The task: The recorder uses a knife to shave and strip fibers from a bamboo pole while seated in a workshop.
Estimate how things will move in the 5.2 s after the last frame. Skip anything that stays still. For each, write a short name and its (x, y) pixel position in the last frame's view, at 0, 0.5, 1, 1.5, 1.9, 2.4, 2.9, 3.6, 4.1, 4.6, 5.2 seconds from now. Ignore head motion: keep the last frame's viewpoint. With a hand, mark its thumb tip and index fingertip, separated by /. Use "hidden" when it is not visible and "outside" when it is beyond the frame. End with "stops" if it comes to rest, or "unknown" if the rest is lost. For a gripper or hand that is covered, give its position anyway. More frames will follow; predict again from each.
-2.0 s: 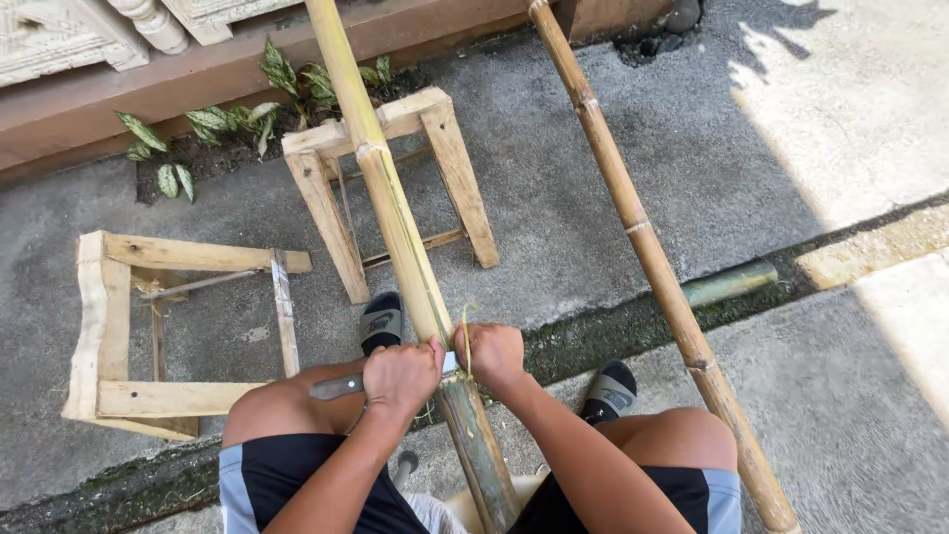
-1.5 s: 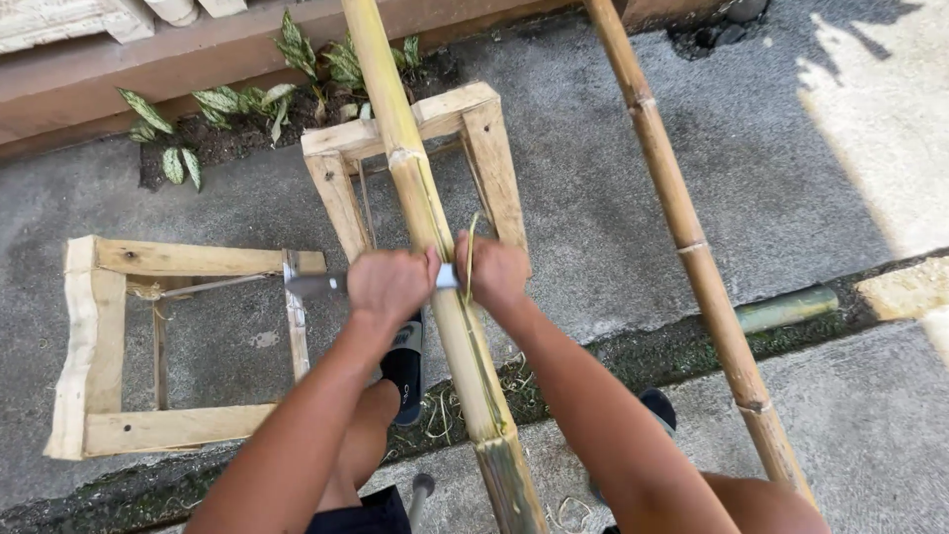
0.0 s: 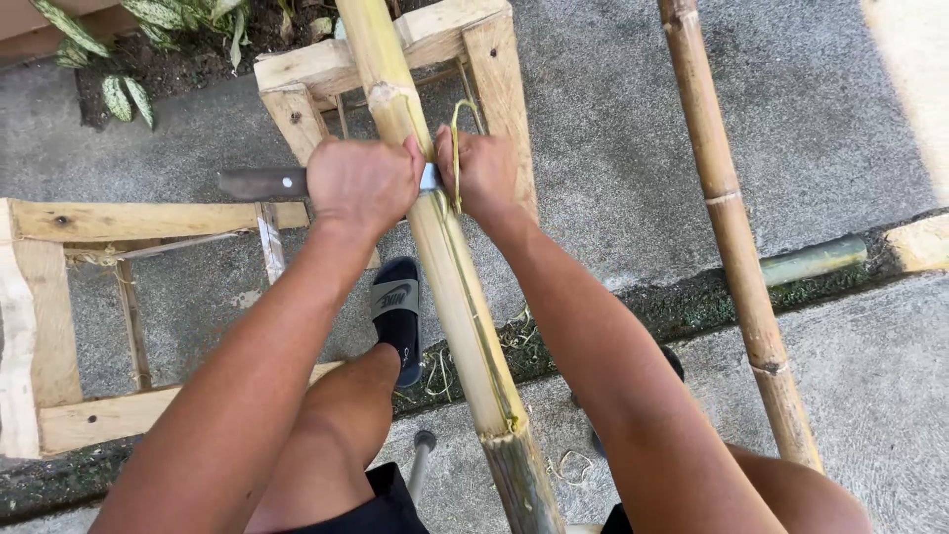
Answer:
knife with dark wooden handle: (378, 181) (398, 297) (425, 412) (419, 392) (377, 169) (370, 83) (375, 149) (408, 322) (429, 429) (386, 154) (382, 128)
left hand: (415, 142)/(390, 188) (436, 263)/(410, 297) (465, 385)/(438, 411) (454, 362)/(434, 397) (414, 132)/(388, 179) (397, 43)/(378, 84) (402, 105)/(384, 157) (439, 291)/(418, 325) (458, 390)/(440, 419) (413, 110)/(396, 160) (405, 81)/(391, 126)
right hand: (438, 127)/(450, 163) (463, 244)/(473, 275) (484, 363)/(493, 378) (480, 334)/(495, 360) (446, 121)/(462, 150) (431, 47)/(445, 63) (429, 85)/(451, 122) (465, 277)/(481, 293) (487, 367)/(502, 391) (443, 93)/(469, 124) (434, 70)/(456, 97)

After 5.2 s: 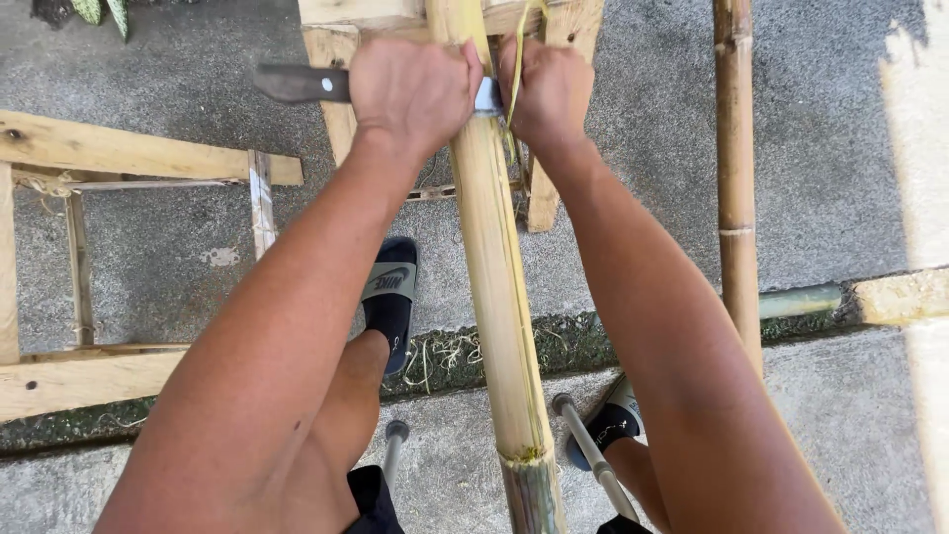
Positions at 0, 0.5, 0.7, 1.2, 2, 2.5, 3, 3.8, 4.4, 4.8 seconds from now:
knife with dark wooden handle: (430, 92) (433, 195) (431, 251) (449, 361) (422, 71) (427, 167) (438, 337) (419, 144) (439, 291) (426, 131)
left hand: (472, 43)/(441, 91) (479, 158)/(440, 213) (481, 221)/(445, 268) (491, 331)/(456, 367) (464, 30)/(432, 73) (469, 127)/(434, 179) (480, 294)/(447, 331) (467, 104)/(431, 157) (482, 254)/(448, 295) (473, 97)/(432, 149)
right hand: (502, 38)/(516, 73) (508, 141)/(520, 176) (508, 209)/(518, 234) (519, 315)/(531, 340) (499, 31)/(510, 52) (499, 110)/(514, 143) (509, 272)/(522, 294) (498, 94)/(510, 130) (510, 235)/(520, 263) (504, 93)/(516, 129)

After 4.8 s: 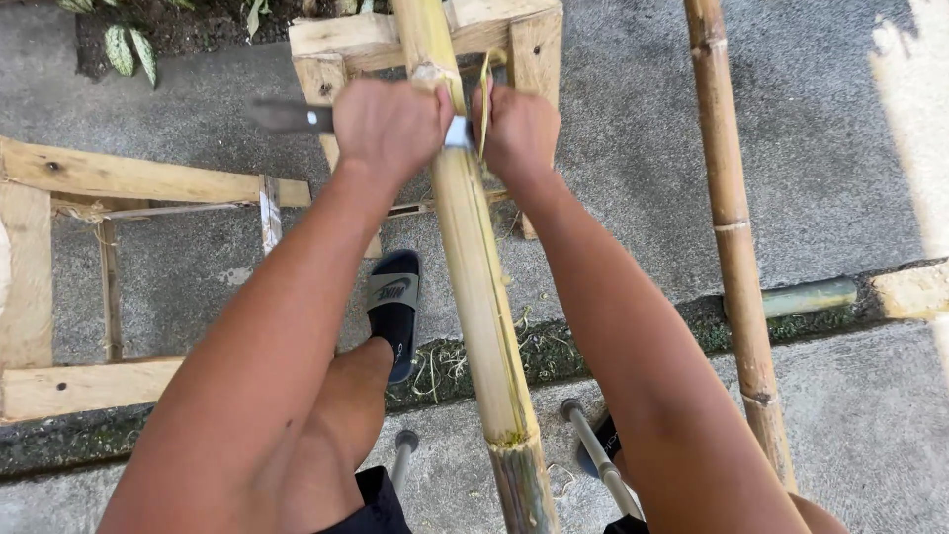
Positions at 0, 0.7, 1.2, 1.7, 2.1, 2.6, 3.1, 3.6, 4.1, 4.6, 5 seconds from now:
knife with dark wooden handle: (408, 126) (415, 210) (415, 193) (399, 117) (418, 265) (434, 427) (437, 409) (477, 334) (570, 319) (572, 321) (552, 320)
pale green shaved bamboo pole: (474, 274) (474, 274) (474, 274) (474, 274) (474, 274) (474, 274) (474, 274) (474, 274) (474, 274) (457, 320) (459, 327)
left hand: (447, 90)/(414, 141) (454, 172)/(427, 215) (454, 155)/(423, 204) (436, 79)/(406, 135) (454, 228)/(427, 269) (468, 395)/(443, 423) (470, 367)/(439, 399) (464, 343)/(447, 370) (549, 376)/(541, 362) (473, 446)/(466, 442) (464, 434)/(441, 436)
right hand: (477, 86)/(492, 120) (480, 158)/(496, 188) (484, 145)/(499, 176) (466, 67)/(483, 106) (481, 210)/(497, 235) (495, 373)/(509, 389) (507, 351)/(528, 369) (614, 413)/(594, 389) (546, 404)/(545, 389) (562, 379)/(583, 372) (555, 370)/(576, 378)

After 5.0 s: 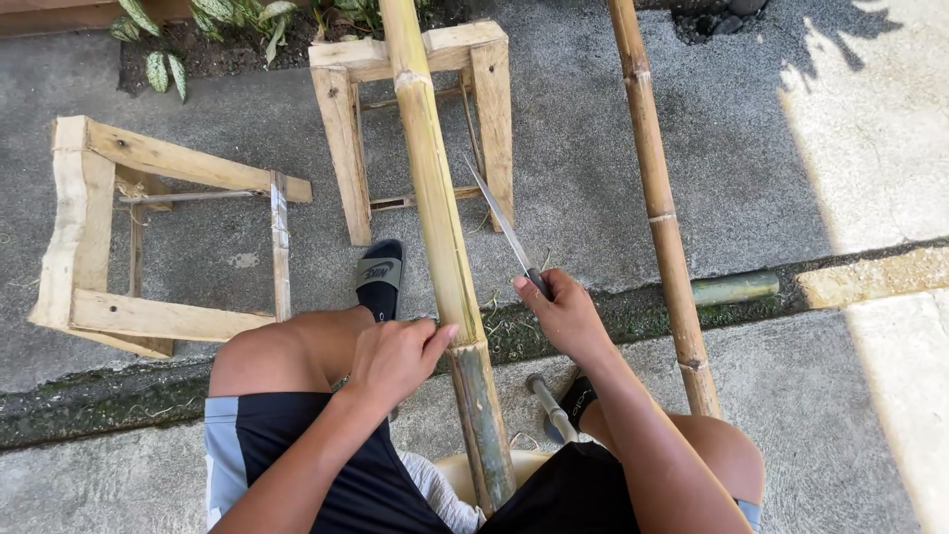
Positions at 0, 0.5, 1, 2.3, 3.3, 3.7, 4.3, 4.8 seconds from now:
knife with dark wooden handle: (516, 249) (525, 236) (533, 233) (539, 230) (497, 252) (490, 262) (506, 265) (502, 278)
pale green shaved bamboo pole: (448, 274) (449, 270) (447, 271) (447, 274) (466, 265) (469, 262) (474, 253) (470, 264)
left hand: (448, 333)/(430, 340) (455, 306)/(430, 296) (445, 289)/(429, 277) (486, 296)/(452, 290) (440, 303)/(450, 293) (437, 280)/(475, 282) (438, 288)/(465, 273) (456, 287)/(452, 275)
right hand: (518, 284)/(537, 299) (521, 269)/(528, 294) (527, 265)/(531, 287) (532, 259)/(535, 284) (459, 322)/(492, 314) (450, 329)/(483, 311) (484, 318)/(501, 305) (495, 306)/(491, 302)

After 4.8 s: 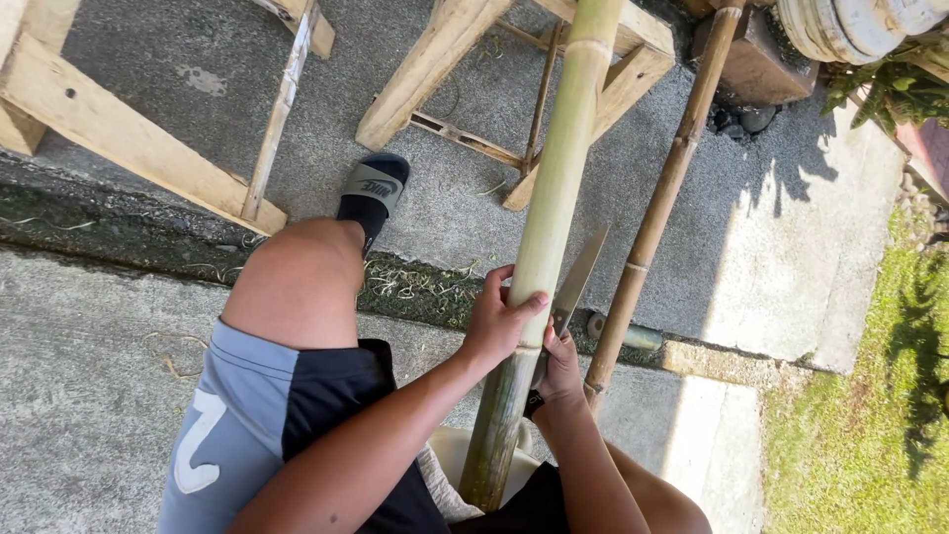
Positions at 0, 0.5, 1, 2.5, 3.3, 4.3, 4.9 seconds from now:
knife with dark wooden handle: (568, 301) (553, 300) (569, 274) (626, 314) (583, 257) (600, 162) (603, 179)
pale green shaved bamboo pole: (538, 267) (539, 260) (550, 256) (527, 274) (542, 263) (551, 241) (554, 238)
left hand: (544, 298)/(521, 272) (555, 323)/(545, 298) (562, 322)/(550, 297) (550, 168)/(545, 175) (565, 271)/(553, 260) stops
right hand: (550, 326)/(537, 315) (570, 327)/(593, 330) (581, 302)/(617, 301) (636, 328)/(599, 349) (596, 281)/(604, 302) (608, 200)/(642, 210) (613, 207)/(651, 217)

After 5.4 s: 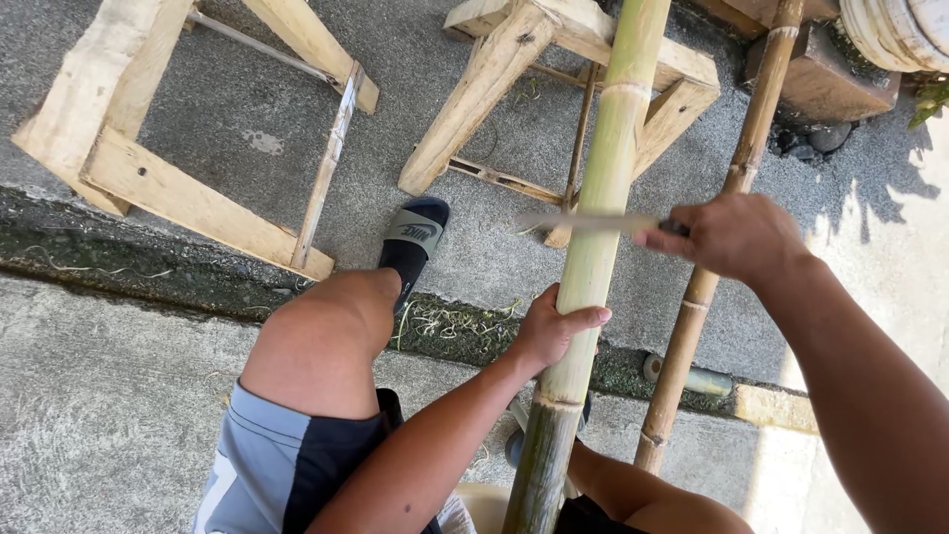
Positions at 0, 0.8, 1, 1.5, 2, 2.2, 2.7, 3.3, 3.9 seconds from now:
knife with dark wooden handle: (630, 224) (641, 176) (634, 183) (697, 186) (713, 307) (700, 298) (699, 300) (655, 270) (632, 128)
pale green shaved bamboo pole: (589, 267) (589, 270) (588, 269) (580, 267) (553, 288) (550, 290) (550, 279) (550, 267) (576, 251)
left hand: (607, 316)/(593, 300) (604, 314)/(594, 303) (602, 314)/(592, 303) (607, 299)/(561, 243) (603, 199)/(609, 118) (604, 176)/(622, 91) (604, 171)/(616, 81) (604, 177)/(569, 97) (621, 206)/(590, 187)
right hand: (645, 253)/(687, 256) (649, 214)/(683, 232) (643, 209)/(680, 228) (704, 210)/(687, 258) (723, 317)/(676, 345) (712, 312)/(666, 342) (713, 314)/(667, 345) (665, 294)/(648, 333) (649, 139)/(699, 153)

